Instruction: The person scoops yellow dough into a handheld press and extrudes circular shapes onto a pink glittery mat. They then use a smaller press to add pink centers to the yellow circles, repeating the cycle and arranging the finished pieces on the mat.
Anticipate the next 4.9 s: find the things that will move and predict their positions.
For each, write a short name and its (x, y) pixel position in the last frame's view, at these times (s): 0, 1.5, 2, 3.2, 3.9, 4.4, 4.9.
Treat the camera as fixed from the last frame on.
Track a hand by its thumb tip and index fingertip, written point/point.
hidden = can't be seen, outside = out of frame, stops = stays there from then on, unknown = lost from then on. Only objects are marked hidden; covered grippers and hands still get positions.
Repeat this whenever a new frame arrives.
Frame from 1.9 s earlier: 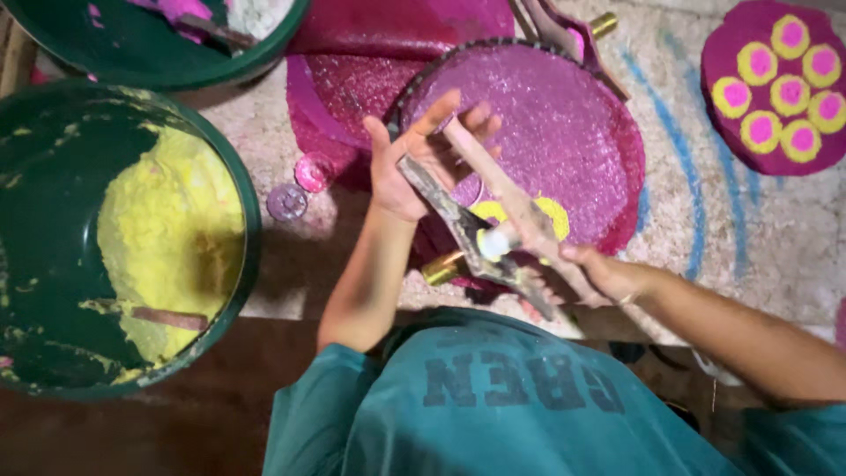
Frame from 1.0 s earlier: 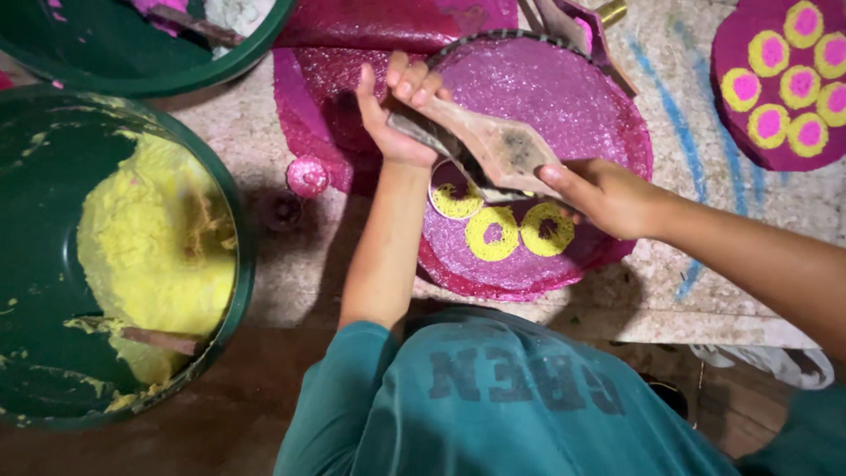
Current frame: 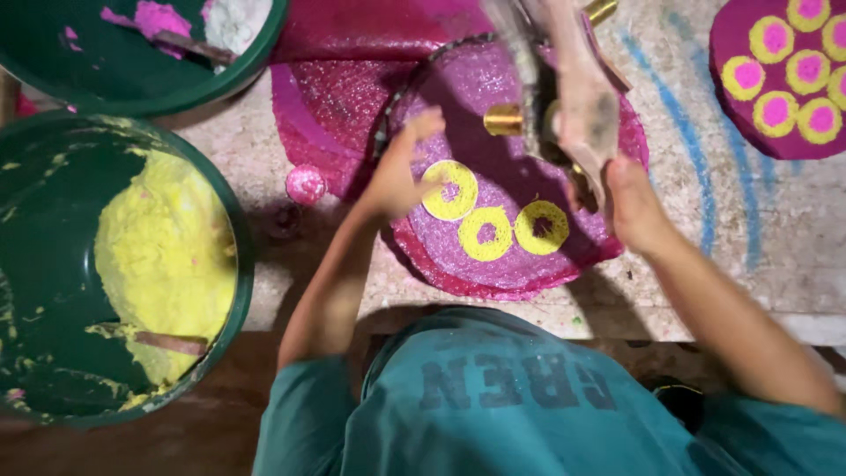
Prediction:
wooden dough press with brass nozzle: (566, 119) (679, 196) (604, 175) (458, 159) (529, 112) (605, 145) (487, 267)
thin white guide ring: (448, 190) (432, 191) (444, 195) (444, 195) (444, 195) (445, 190) (416, 120)
round pink glittery mat on a tray: (518, 165) (506, 172) (495, 165) stops
left hand: (445, 175)/(438, 113) (449, 222)/(446, 214) (452, 197)/(443, 162) (320, 92)/(361, 114) (443, 152)/(425, 105) (445, 227)/(437, 147) (487, 268)/(515, 185)
right hand: (619, 161)/(569, 167) (705, 261)/(639, 211) (644, 237)/(577, 208) (497, 167)/(506, 174) (581, 133)/(572, 154) (654, 200)/(595, 190) (566, 342)/(599, 271)

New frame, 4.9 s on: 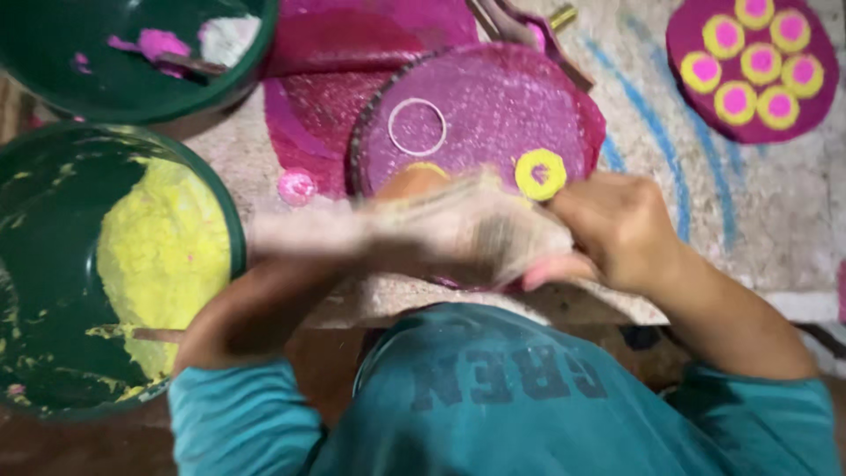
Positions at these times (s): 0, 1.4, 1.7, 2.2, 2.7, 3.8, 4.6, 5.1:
wooden dough press with brass nozzle: (469, 231) (10, 376) (17, 385) (33, 370) (56, 347) (29, 328) outside (279, 264)
wooden spatula coated in yellow dough: (143, 333) (172, 319) (134, 283) (188, 306) (205, 285) (80, 299) (187, 307) (187, 332)
left hand: (472, 238)/(488, 159) (54, 365)/(10, 369) (71, 360)/(14, 368) (80, 355)/(61, 354) (71, 334)/(21, 308) (80, 311)/(1, 300) outside (303, 315)/(301, 266)
right hand: (539, 288)/(566, 229) (192, 332)/(185, 317) (160, 265)/(164, 247) (207, 297)/(181, 301) (235, 265)/(224, 267) (140, 297)/(107, 286) (232, 313)/(189, 304) (270, 178)/(232, 81)

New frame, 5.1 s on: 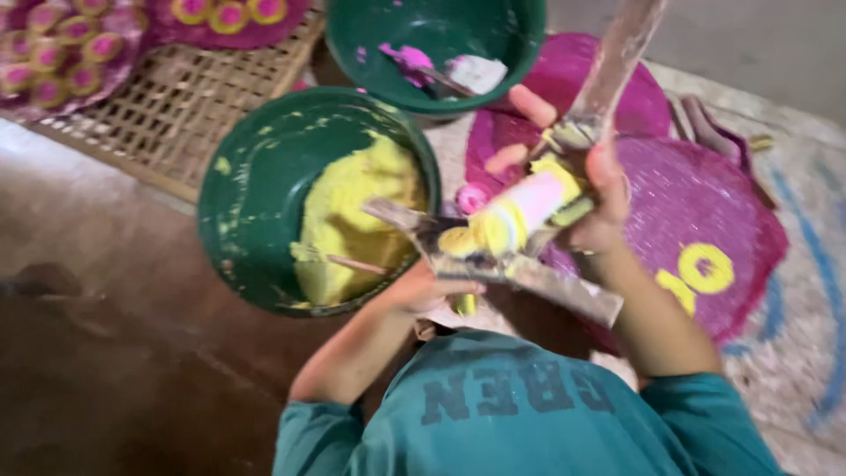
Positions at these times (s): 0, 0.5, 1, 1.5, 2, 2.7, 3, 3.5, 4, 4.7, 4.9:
wooden dough press with brass nozzle: (509, 231) (594, 306) (716, 290) (756, 278) (706, 260) (645, 216) (636, 218) (619, 207) (747, 229) (783, 235) (727, 219)
round pink glittery mat on a tray: (668, 241) (668, 241) (638, 258) (660, 231) (655, 226) stops
left hand: (481, 286)/(493, 246) (598, 329)/(610, 307) (573, 187)/(567, 160) (560, 256)/(557, 222) (594, 254)/(597, 220) (555, 133)/(570, 140) (553, 147)/(563, 154) (541, 125)/(553, 138) (601, 235)/(605, 180) (595, 221)/(599, 156) (636, 164)/(611, 123)
right hand: (609, 152)/(572, 79) (620, 332)/(635, 290) (695, 382)/(676, 333) (715, 364)/(708, 321) (702, 343)/(674, 311) (690, 240)/(686, 298) (678, 238)/(692, 296) (655, 232)/(648, 260) (808, 266)/(760, 300) outside/(760, 283) (790, 256)/(715, 283)

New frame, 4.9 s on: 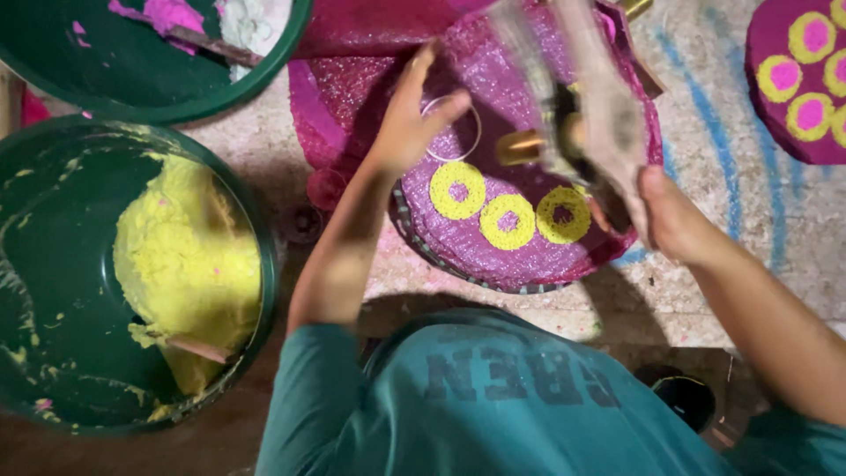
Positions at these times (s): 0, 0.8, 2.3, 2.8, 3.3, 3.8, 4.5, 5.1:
wooden dough press with brass nozzle: (588, 132) (462, 101) (731, 204) (506, 295) (314, 469) (43, 392) outside outside
thin white guide ring: (451, 130) (451, 130) (509, 146) (507, 163) stops
wooden spatula coated in yellow dough: (184, 344) (184, 344) (184, 344) (184, 344) (184, 344) hidden hidden (163, 336)
left hand: (473, 94)/(434, 34) (331, 39)/(365, 62) (517, 179)/(501, 94) (517, 331)/(526, 269) (288, 443)/(306, 387) (72, 461)/(94, 435) outside outside
right hand: (654, 171)/(591, 205) (506, 106)/(545, 149) (754, 274)/(686, 240) (558, 356)/(568, 287) outside/(346, 453) (5, 282)/outside (79, 313)/(113, 292) (151, 357)/(154, 347)

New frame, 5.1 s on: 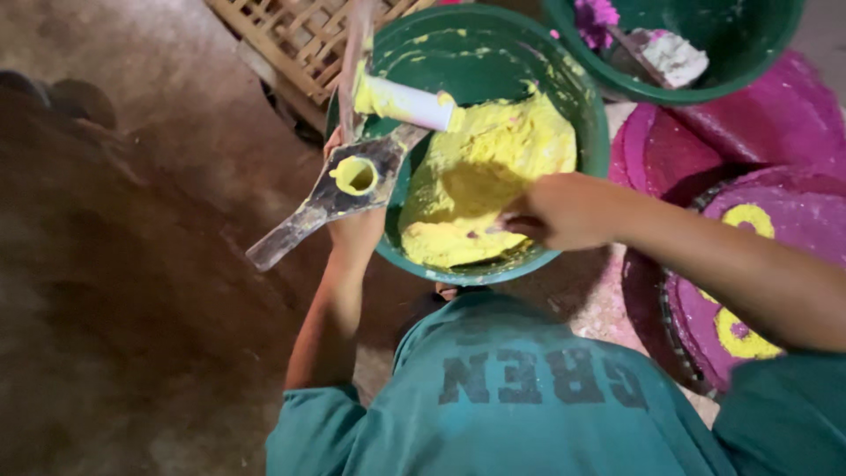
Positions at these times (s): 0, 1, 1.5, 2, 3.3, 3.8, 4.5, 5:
wooden dough press with brass nozzle: (360, 156) (497, 187) (490, 181) (455, 143) (802, 356) (826, 440) outside outside
thin white guide ring: (797, 327) (797, 327) (797, 327) (797, 327) (797, 327) (797, 327) (797, 327) (786, 343)
wooden spatula coated in yellow dough: (502, 225) (531, 209) (549, 199) (503, 150) (471, 224) stops
left hand: (395, 160)/(372, 137) (508, 226)/(510, 159) (494, 214)/(508, 161) (480, 163)/(470, 121) (690, 360)/(715, 299) (802, 473)/(833, 408) outside (762, 321)/(764, 301)
right hand: (514, 232)/(502, 227) (589, 247)/(583, 220) (583, 235)/(584, 217) (545, 219)/(536, 163) outside outside outside outside

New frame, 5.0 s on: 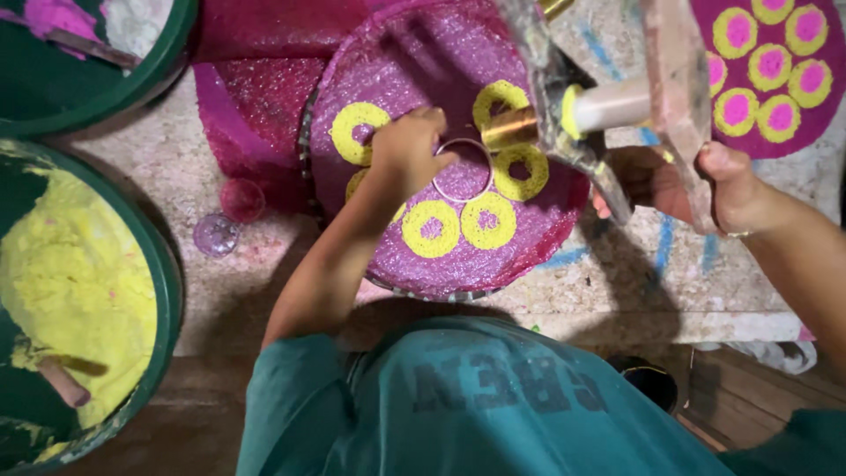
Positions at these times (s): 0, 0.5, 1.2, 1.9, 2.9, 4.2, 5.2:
wooden dough press with brass nozzle: (615, 108) (640, 114) (530, 170) (499, 135) (627, 109) (485, 122) (416, 71)
left hand: (448, 156)/(438, 135) (439, 145)/(433, 139) (411, 91)/(431, 51) (366, 57)/(392, 47) (469, 153)/(458, 86) (303, 11)/outside outside/(298, 2)
right hand: (706, 152)/(597, 159) (716, 172)/(622, 147) (610, 175)/(576, 211) (546, 149)/(554, 194) (691, 137)/(634, 167) (548, 121)/(524, 175) (459, 77)/(478, 112)

